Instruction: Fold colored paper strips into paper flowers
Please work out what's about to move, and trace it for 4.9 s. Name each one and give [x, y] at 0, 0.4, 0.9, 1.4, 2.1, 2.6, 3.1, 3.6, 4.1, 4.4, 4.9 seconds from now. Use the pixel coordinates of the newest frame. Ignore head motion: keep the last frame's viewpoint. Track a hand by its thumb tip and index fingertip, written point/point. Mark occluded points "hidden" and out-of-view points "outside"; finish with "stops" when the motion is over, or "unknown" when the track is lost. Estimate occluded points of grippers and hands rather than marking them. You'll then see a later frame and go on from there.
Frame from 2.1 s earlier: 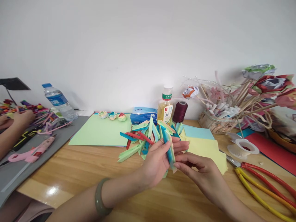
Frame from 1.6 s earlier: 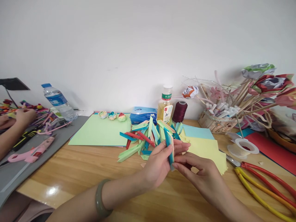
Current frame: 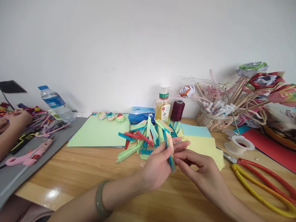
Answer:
bundle of folded colored paper strips: [170, 151] [171, 151] [171, 152] [171, 152] [172, 151] [167, 150] [172, 156] [172, 154] [175, 157] [176, 165] [164, 148]
left hand: [174, 145]/[181, 139] [175, 146]/[181, 140] [176, 147]/[183, 141] [172, 143]/[182, 140] [176, 147]/[185, 143] [175, 144]/[181, 149] [182, 149]/[185, 154] [181, 149]/[182, 158] [185, 156]/[184, 165] [188, 160]/[187, 170] [168, 137]/[170, 146]
right hand: [175, 157]/[168, 159] [176, 159]/[169, 159] [176, 159]/[169, 159] [174, 158]/[168, 160] [176, 157]/[170, 157] [175, 164]/[174, 142] [171, 175]/[171, 136] [169, 175]/[169, 138] [185, 152]/[176, 139] [181, 154]/[175, 147] [174, 153]/[172, 158]

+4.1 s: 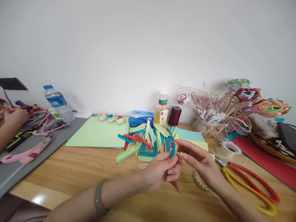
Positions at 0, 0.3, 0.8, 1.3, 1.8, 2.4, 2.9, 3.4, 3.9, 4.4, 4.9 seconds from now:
bundle of folded colored paper strips: [172, 157] [173, 164] [163, 149] [165, 150] [167, 155] [169, 160] [166, 153] [141, 136] [139, 138] [150, 154] [149, 151]
green, blue and lilac folded paper strips: [140, 171] [140, 171] [140, 171] hidden hidden hidden hidden [142, 176] [139, 176] [155, 154] [154, 147]
left hand: [181, 156]/[179, 164] [183, 159]/[182, 169] [166, 139]/[167, 147] [169, 141]/[177, 150] [173, 144]/[176, 151] [175, 149]/[178, 158] [176, 146]/[171, 153] [145, 129]/[148, 134] [145, 135]/[146, 141] [160, 151]/[161, 152] [160, 150]/[159, 155]
right hand: [181, 153]/[173, 141] [177, 154]/[172, 149] [171, 154]/[169, 159] [168, 161]/[169, 171] [172, 171]/[173, 137] [169, 175]/[171, 139] [168, 169]/[168, 140] [156, 169]/[152, 173] [153, 171]/[152, 175] [169, 161]/[156, 157] [154, 169]/[158, 137]

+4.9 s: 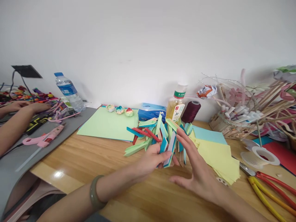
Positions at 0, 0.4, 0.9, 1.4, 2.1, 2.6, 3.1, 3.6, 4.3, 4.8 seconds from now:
bundle of folded colored paper strips: [163, 150] [167, 153] [171, 156] [164, 153] [164, 155] [165, 152] [171, 156] [164, 151] [165, 161] [155, 140]
green, blue and lilac folded paper strips: [171, 149] [172, 153] [181, 149] [172, 151] [171, 153] [172, 151] [178, 151] [178, 149] [166, 161] hidden
left hand: [176, 152]/[173, 156] [179, 155]/[175, 165] [182, 160]/[179, 176] [178, 154]/[178, 158] [179, 155]/[179, 160] [178, 155]/[175, 161] [178, 159]/[179, 166] [170, 141]/[175, 145] [172, 146]/[177, 162] [162, 132]/[161, 147]
right hand: [168, 171]/[175, 136] [165, 168]/[170, 137] [176, 151]/[168, 142] [171, 167]/[173, 138] [170, 164]/[169, 140] [173, 160]/[174, 136] [177, 145]/[177, 155] [187, 137]/[187, 150] [176, 150]/[175, 161] [171, 152]/[168, 149]

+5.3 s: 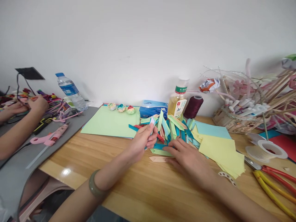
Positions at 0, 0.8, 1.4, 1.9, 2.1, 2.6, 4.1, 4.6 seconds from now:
bundle of folded colored paper strips: [150, 131] [150, 132] [150, 132] [150, 128] [157, 131] [162, 138] [168, 147] [169, 150]
blue, green and peach folded paper strips: [160, 151] [160, 150] [160, 149] [161, 149] [164, 152] [174, 146] [175, 151] [177, 155]
left hand: [156, 122]/[156, 134] [156, 121]/[156, 134] [156, 120]/[156, 133] [155, 121]/[156, 133] [168, 134]/[164, 143] [175, 150]/[171, 150] [182, 152]/[178, 162] [185, 155]/[179, 163]
right hand: [168, 156]/[164, 152] [167, 153]/[166, 153] [169, 150]/[167, 152] [172, 150]/[166, 149] [181, 155]/[170, 152] [179, 146]/[181, 130] [167, 169]/[175, 132] [183, 150]/[178, 131]

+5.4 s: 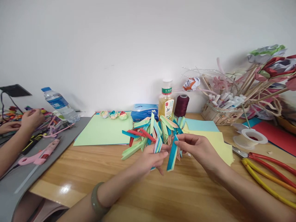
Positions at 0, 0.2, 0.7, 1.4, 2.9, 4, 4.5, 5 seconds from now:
bundle of folded colored paper strips: [157, 149] [154, 150] [159, 154] [161, 154] [171, 166] [171, 168] [172, 167] [169, 165]
blue, green and peach folded paper strips: [173, 154] [172, 155] [164, 159] [165, 155] hidden hidden hidden hidden
left hand: [172, 152]/[175, 149] [168, 148]/[172, 144] [171, 153]/[173, 137] [171, 157]/[171, 152] [172, 171]/[173, 154] [167, 169]/[171, 159] [166, 167]/[171, 160] [163, 168]/[160, 153]
right hand: [172, 142]/[172, 142] [172, 142]/[171, 142] [167, 149]/[167, 150] [168, 150]/[168, 143] [190, 168]/[172, 158] [187, 172]/[173, 159] [191, 173]/[174, 160] [191, 171]/[174, 160]

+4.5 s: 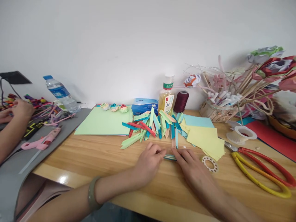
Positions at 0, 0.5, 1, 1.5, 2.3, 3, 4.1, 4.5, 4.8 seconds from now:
bundle of folded colored paper strips: [168, 157] [166, 155] [166, 155] [166, 156] [165, 156] [174, 158] [170, 156] stops
left hand: [163, 156]/[168, 151] [160, 157]/[158, 144] [162, 161]/[157, 142] [164, 163]/[158, 145] [163, 164]/[158, 141] [164, 157]/[166, 157] [166, 155]/[170, 156] [166, 155]/[168, 154] [167, 157]/[171, 156]
right hand: [185, 162]/[170, 150] [186, 161]/[170, 150] [183, 163]/[170, 147] [183, 165]/[174, 147] [184, 166]/[170, 147] [190, 159]/[182, 142] [180, 160]/[169, 154] stops

